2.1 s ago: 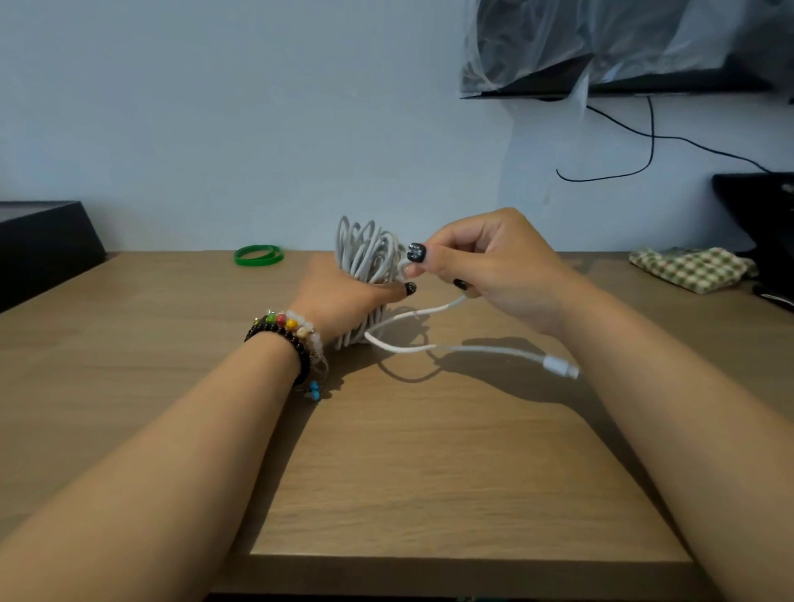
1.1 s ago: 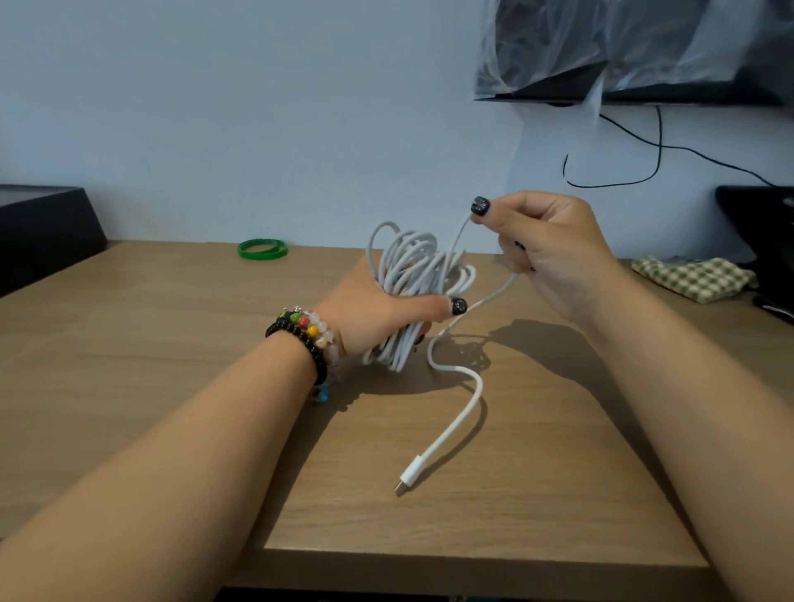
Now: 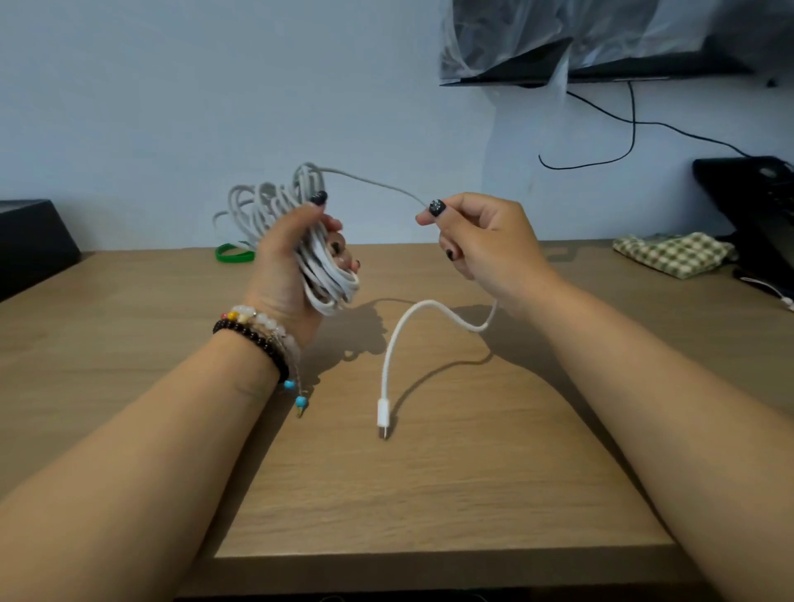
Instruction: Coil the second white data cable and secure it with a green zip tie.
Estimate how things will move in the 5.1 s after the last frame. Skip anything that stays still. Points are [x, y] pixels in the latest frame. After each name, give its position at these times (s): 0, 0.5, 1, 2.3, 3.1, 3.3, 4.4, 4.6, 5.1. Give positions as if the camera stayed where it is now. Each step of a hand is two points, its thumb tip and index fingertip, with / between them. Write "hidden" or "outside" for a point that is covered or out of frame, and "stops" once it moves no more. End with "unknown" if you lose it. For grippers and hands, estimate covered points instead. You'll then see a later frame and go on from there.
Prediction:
white data cable: [306, 240] [327, 248] [334, 256] [260, 221] [342, 253] [358, 257] [359, 264] [370, 274] [328, 236]
left hand: [325, 206]/[339, 228] [354, 225]/[381, 229] [361, 238]/[363, 244] [261, 168]/[269, 195] [374, 224]/[379, 243] [398, 242]/[401, 256] [373, 286]/[375, 276] [393, 311]/[390, 303] [365, 256]/[367, 257]
right hand: [438, 207]/[421, 220] [395, 257]/[386, 282] [383, 274]/[384, 304] [375, 312]/[388, 343] [386, 244]/[397, 260] [391, 239]/[401, 254] [415, 236]/[402, 240] [423, 223]/[421, 221] [433, 218]/[415, 209]

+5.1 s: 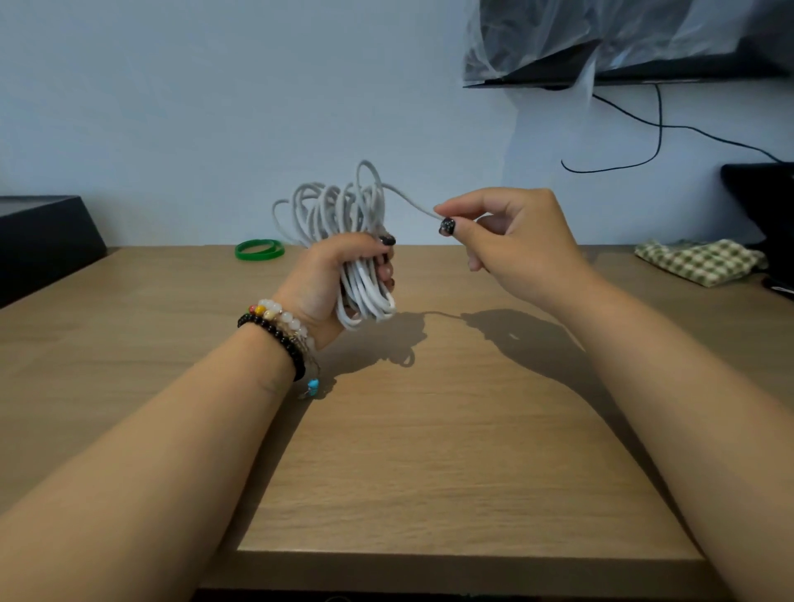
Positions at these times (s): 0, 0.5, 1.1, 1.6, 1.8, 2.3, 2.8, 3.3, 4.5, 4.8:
white data cable: [350, 236] [367, 246] [323, 240] [260, 277] [188, 281] [165, 271] [196, 270] [270, 271] [384, 265] [380, 262]
green zip tie: [259, 249] [259, 249] [259, 249] [259, 249] [259, 249] [248, 252] [293, 226] [487, 266] [455, 235] [474, 229]
left hand: [387, 256]/[389, 258] [396, 266]/[425, 247] [348, 218]/[348, 223] [282, 255]/[275, 261] [212, 252]/[202, 259] [183, 242]/[168, 253] [220, 244]/[216, 247] [307, 251]/[324, 238] [416, 251]/[420, 250] [412, 241]/[412, 239]
right hand: [455, 219]/[438, 210] [416, 267]/[412, 259] [406, 300]/[399, 295] [374, 284]/[368, 279] [329, 266]/[328, 260] [224, 272]/[249, 251] [302, 249]/[295, 250] [481, 278]/[470, 280] [476, 219]/[464, 229] [527, 209]/[520, 216]

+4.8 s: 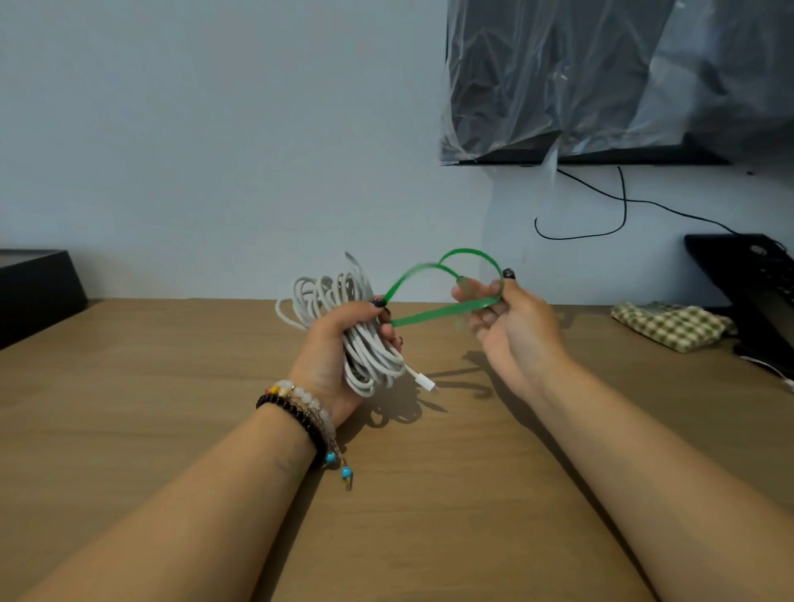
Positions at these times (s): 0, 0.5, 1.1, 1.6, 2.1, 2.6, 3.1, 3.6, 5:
white data cable: [355, 331] [334, 319] [342, 324] [348, 327] [370, 345] [382, 355] [390, 348] [376, 334] [371, 300]
green zip tie: [449, 298] [451, 322] [481, 380] [448, 335] [418, 344] [403, 351] [431, 365] [418, 332] [381, 323]
left hand: [387, 311]/[387, 309] [364, 301]/[366, 288] [372, 311]/[371, 314] [382, 299]/[374, 306] [402, 293]/[411, 325] [414, 303]/[424, 336] [435, 324]/[434, 341] [406, 330]/[425, 318] [397, 314]/[406, 288]
right hand: [501, 278]/[493, 287] [546, 257]/[536, 294] [466, 318]/[443, 290] [438, 314]/[414, 306] [434, 343]/[417, 360] [421, 355]/[415, 370] [419, 338]/[422, 357] [433, 335]/[423, 354] [395, 386]/[374, 352]

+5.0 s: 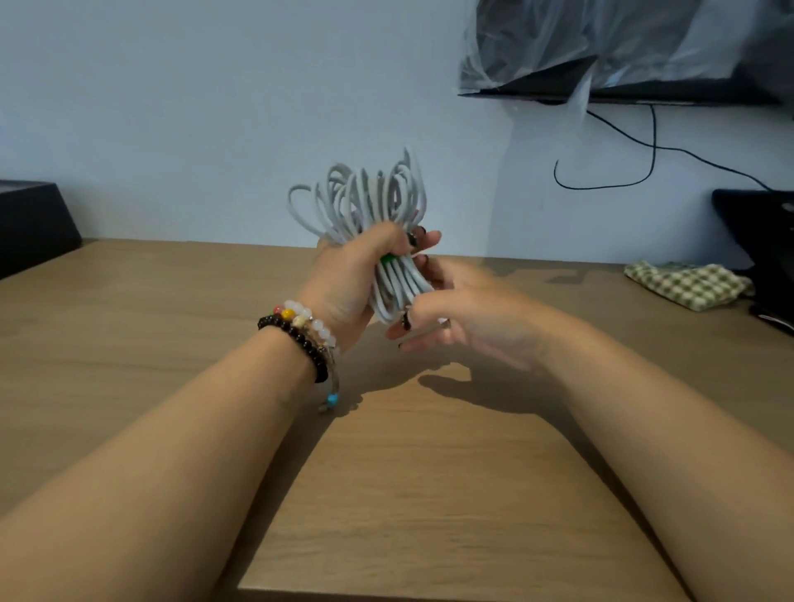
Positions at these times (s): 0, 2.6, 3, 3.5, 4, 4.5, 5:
white data cable: [380, 236] [428, 248] [471, 242] [457, 244] [453, 251] [465, 249] [456, 248]
green zip tie: [390, 258] [359, 250] [487, 242] [476, 245] [473, 256] [477, 257] [462, 265]
left hand: [407, 250]/[417, 225] [439, 274]/[431, 284] [420, 262]/[425, 253] [421, 265]/[424, 280] [425, 283]/[422, 279] [442, 268]/[450, 279] [439, 270]/[450, 263]
right hand: [402, 326]/[381, 293] [401, 299]/[420, 259] [451, 294]/[453, 283] [431, 290]/[436, 267] [428, 297]/[435, 269] [432, 290]/[435, 279] [433, 300]/[455, 280]

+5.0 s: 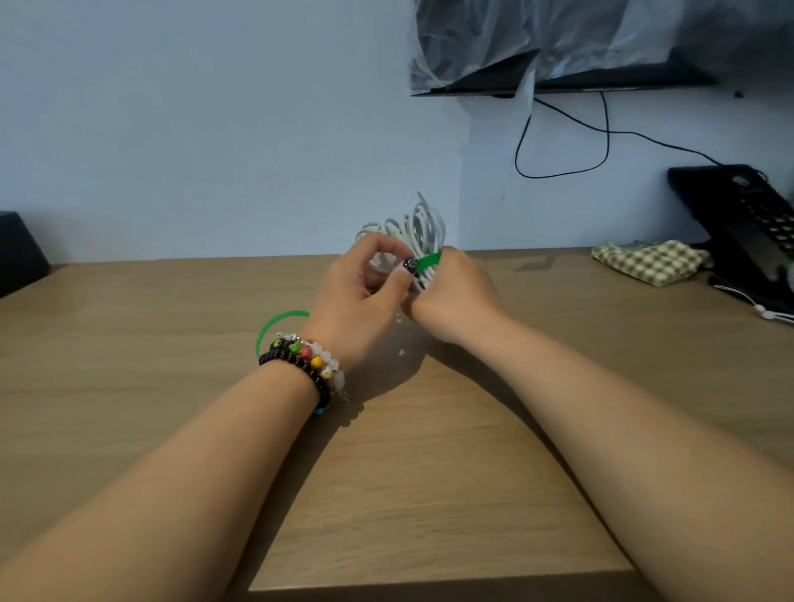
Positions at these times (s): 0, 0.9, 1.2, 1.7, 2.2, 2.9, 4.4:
white data cable: [419, 246] [403, 248] [402, 252] [402, 243] [406, 237] [408, 240] [391, 249]
green zip tie: [426, 262] [415, 261] [404, 260] [412, 247] [419, 244] [411, 250] [393, 257]
left hand: [403, 269]/[412, 261] [394, 268]/[397, 284] [379, 259]/[376, 275] [379, 249]/[379, 266] [382, 242]/[373, 265] [377, 264]/[384, 274] [376, 280]/[398, 282]
right hand: [402, 299]/[421, 277] [399, 304]/[419, 266] [401, 273]/[385, 277] [399, 251]/[389, 266] [401, 245]/[397, 250] [403, 249]/[404, 262] [402, 250]/[392, 221]

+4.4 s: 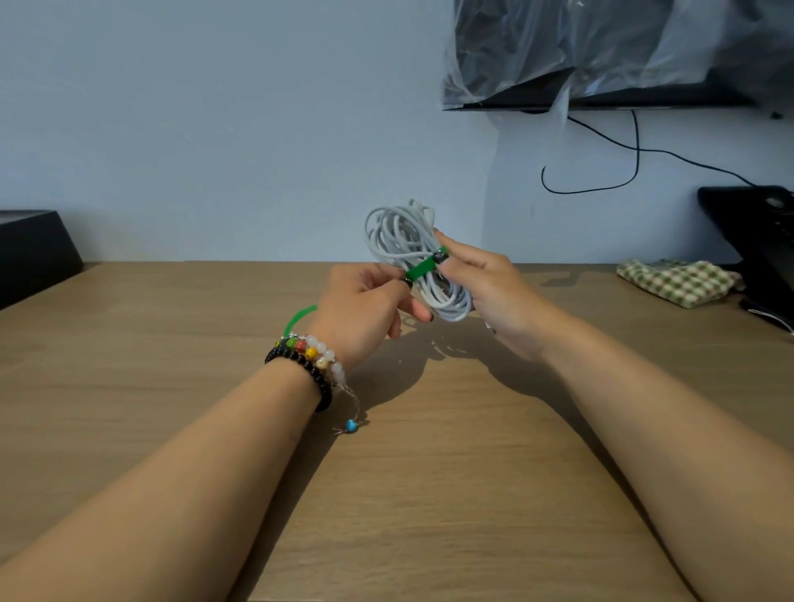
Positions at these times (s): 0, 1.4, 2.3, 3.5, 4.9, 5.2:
white data cable: [419, 261] [428, 246] [441, 244] [444, 238] [434, 254] [443, 260]
green zip tie: [422, 268] [427, 252] [443, 249] [441, 240] [426, 249] [435, 264]
left hand: [403, 291]/[426, 294] [397, 277]/[421, 274] [411, 279]/[431, 280] [406, 281]/[429, 283] [406, 287]/[430, 278] [408, 302]/[430, 295]
right hand: [430, 261]/[420, 233] [438, 258]/[424, 261] [447, 247]/[449, 237] [442, 240]/[471, 231] [442, 248]/[432, 263] [448, 260]/[445, 259]

